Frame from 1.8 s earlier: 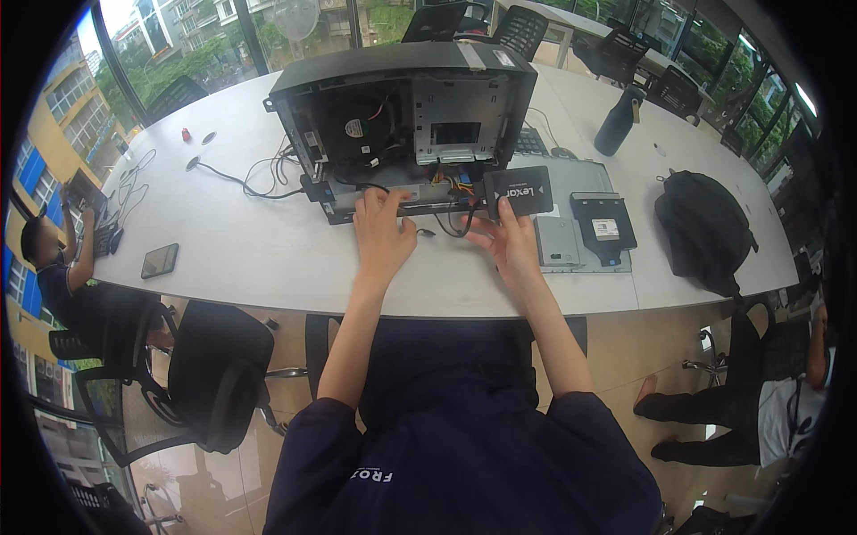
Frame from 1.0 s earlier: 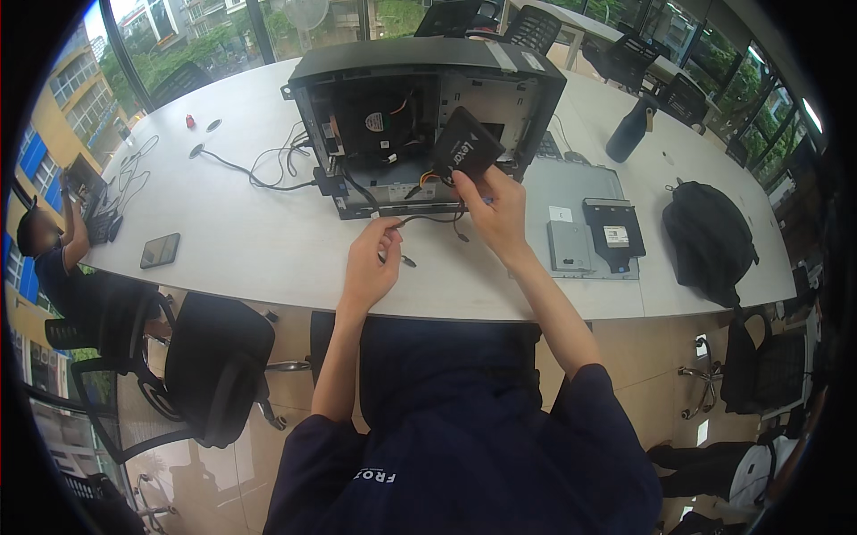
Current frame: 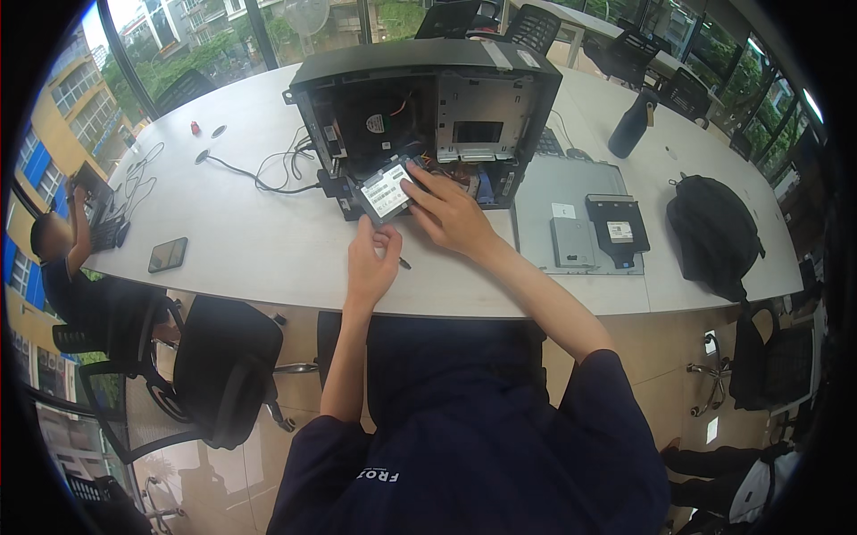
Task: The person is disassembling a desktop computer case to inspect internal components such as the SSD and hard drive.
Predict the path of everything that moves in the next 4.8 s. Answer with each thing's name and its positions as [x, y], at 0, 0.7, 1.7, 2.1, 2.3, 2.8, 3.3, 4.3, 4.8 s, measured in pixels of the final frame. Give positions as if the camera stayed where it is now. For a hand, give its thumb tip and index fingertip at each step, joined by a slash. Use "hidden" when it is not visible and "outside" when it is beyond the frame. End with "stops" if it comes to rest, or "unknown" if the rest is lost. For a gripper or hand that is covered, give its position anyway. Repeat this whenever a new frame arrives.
black Lexar SSD with white label: [386, 191] [377, 173] [371, 172] [373, 174] [369, 171] [374, 169] stops
black optical drive in caddy with blue tab: [617, 227] [617, 227] [617, 227] [617, 227] [617, 227] [617, 227] [617, 227] [619, 226] [650, 202]
black SATA data cable: [376, 239] [376, 223] [381, 219] [380, 220] [378, 218] [381, 216] [384, 218] stops
left hand: [397, 237]/[390, 219] [375, 236]/[363, 229] [387, 236]/[379, 224] [387, 236]/[379, 224] [387, 234]/[380, 224] [384, 235]/[378, 225] [398, 234]/[391, 246] [420, 247]/[406, 256] [424, 250]/[420, 237]
right hand: [417, 207]/[405, 183] [406, 193]/[398, 169] [394, 207]/[386, 172] [400, 220]/[388, 182] [388, 225]/[377, 184] [417, 212]/[401, 173] [443, 239]/[434, 227] [622, 225]/[650, 208] [668, 206]/[659, 199]

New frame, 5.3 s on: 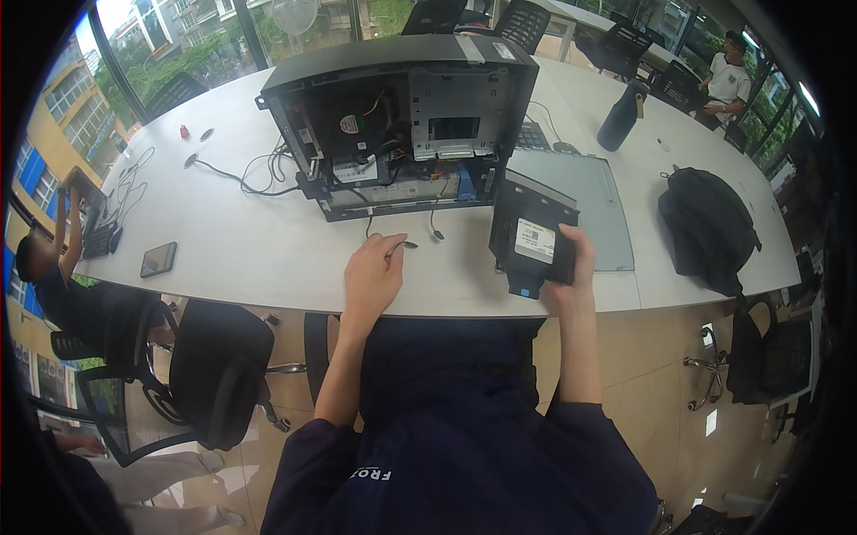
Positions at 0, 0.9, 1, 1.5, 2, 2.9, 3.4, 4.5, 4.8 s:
black optical drive in caddy with blue tab: [534, 234] [440, 259] [442, 261] [431, 265] [452, 236] [464, 231] [464, 232] [464, 238] [463, 239]
black SATA data cable: [370, 221] [378, 218] [378, 217] [373, 218] [385, 213] [387, 215] [386, 218] [380, 221] [380, 222]
left hand: [397, 249]/[404, 241] [410, 265]/[392, 271] [410, 264]/[395, 270] [392, 242]/[399, 253] [392, 248]/[401, 237] [393, 245]/[406, 229] [405, 250]/[413, 239] [411, 262]/[405, 251] [411, 259]/[405, 249]
right hand: [564, 225]/[546, 215] [471, 257]/[483, 237] [478, 256]/[483, 238] [455, 261]/[446, 230] [488, 230]/[474, 219] [494, 229]/[478, 224] [494, 230]/[478, 224] unknown

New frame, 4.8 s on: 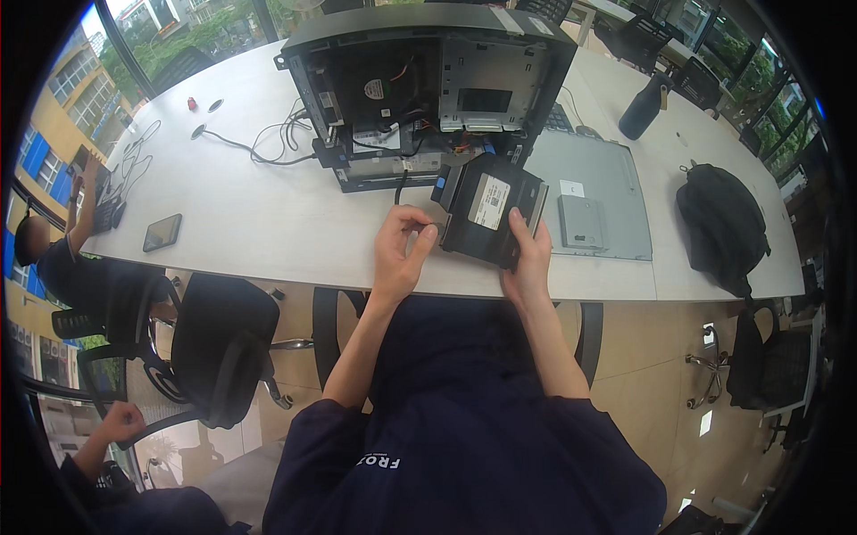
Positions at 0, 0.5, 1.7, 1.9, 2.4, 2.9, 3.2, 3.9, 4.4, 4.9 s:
left hand: [431, 228]/[425, 218] [432, 224]/[429, 216] [434, 236]/[433, 228] [439, 243]/[437, 233] [439, 243]/[435, 232] [436, 242]/[432, 233] [433, 240]/[431, 229] [427, 232]/[422, 243] [429, 238]/[418, 245] [434, 245]/[424, 251]

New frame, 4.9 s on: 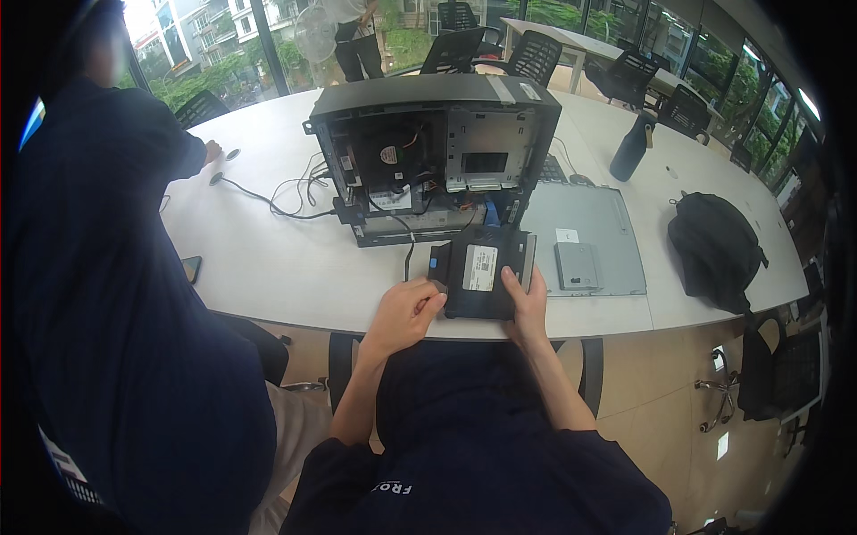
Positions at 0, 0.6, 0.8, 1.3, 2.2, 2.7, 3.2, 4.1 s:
black optical drive in caddy with blue tab: [485, 272] [497, 264] [530, 249] [523, 256] [522, 259] [523, 258] [520, 252] [528, 240]
black SATA data cable: [410, 249] [409, 243] [406, 217] stops
thin multicolored SATA power cable: hidden hidden [462, 245] [462, 245] [464, 231] [462, 227] [461, 216] [466, 228]
left hand: [443, 298]/[434, 304] [440, 288]/[438, 276] [422, 275]/[412, 255] [455, 265]/[456, 264] [458, 258]/[449, 256] [473, 224]/[451, 238] [467, 212]/[458, 232] [472, 236]/[466, 246]
right hand: [505, 268]/[504, 254] [520, 263]/[520, 249] [551, 254]/[546, 247] [545, 258]/[542, 249] [543, 264]/[544, 252] [546, 265]/[547, 252] [542, 253]/[542, 242] [558, 234]/[555, 229]

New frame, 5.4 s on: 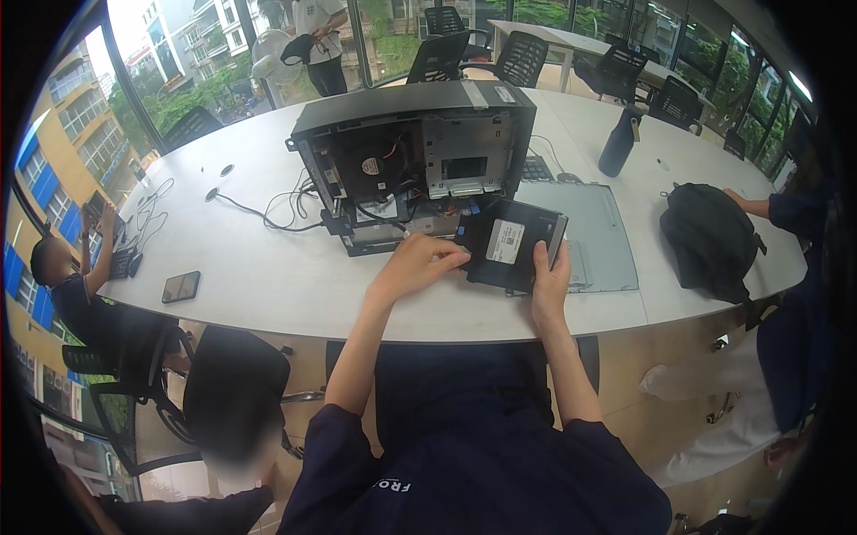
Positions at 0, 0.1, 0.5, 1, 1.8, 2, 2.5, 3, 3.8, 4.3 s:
black optical drive in caddy with blue tab: [512, 245] [514, 244] [515, 245] [512, 245] [511, 246] [511, 247] [516, 244] [501, 193] [488, 168] [475, 165]
thin multicolored SATA power cable: [457, 243] [458, 242] [459, 244] [455, 245] [457, 244] [457, 245] [462, 240] [451, 223] [430, 205] [422, 204]
left hand: [465, 256]/[466, 256] [467, 257]/[466, 257] [468, 256]/[468, 259] [466, 259]/[465, 260] [462, 260]/[460, 259] [464, 263]/[461, 261] [465, 254]/[458, 250] [473, 227]/[457, 199] [452, 199]/[437, 189] [439, 191]/[424, 186]
right hand: [541, 240]/[538, 234] [544, 239]/[541, 232] [545, 238]/[541, 231] [541, 242]/[539, 232] [542, 240]/[539, 230] [541, 240]/[538, 230] [524, 250]/[539, 234] [520, 199]/[535, 176] [505, 172]/[528, 152] [486, 170]/[520, 145]

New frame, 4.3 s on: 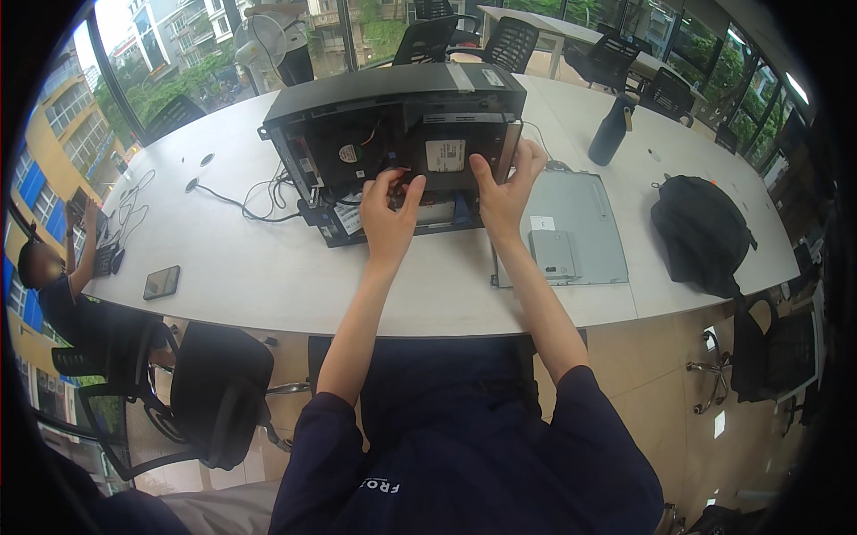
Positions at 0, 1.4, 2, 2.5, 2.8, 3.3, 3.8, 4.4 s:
thin multicolored SATA power cable: [400, 193] [398, 192] [426, 197] stops
left hand: [419, 179]/[404, 174] [415, 174]/[402, 174] [420, 169]/[391, 153] [416, 172]/[394, 142] [395, 156]/[386, 150] [395, 152]/[391, 150] [402, 155]/[390, 147] [401, 145]/[391, 136]

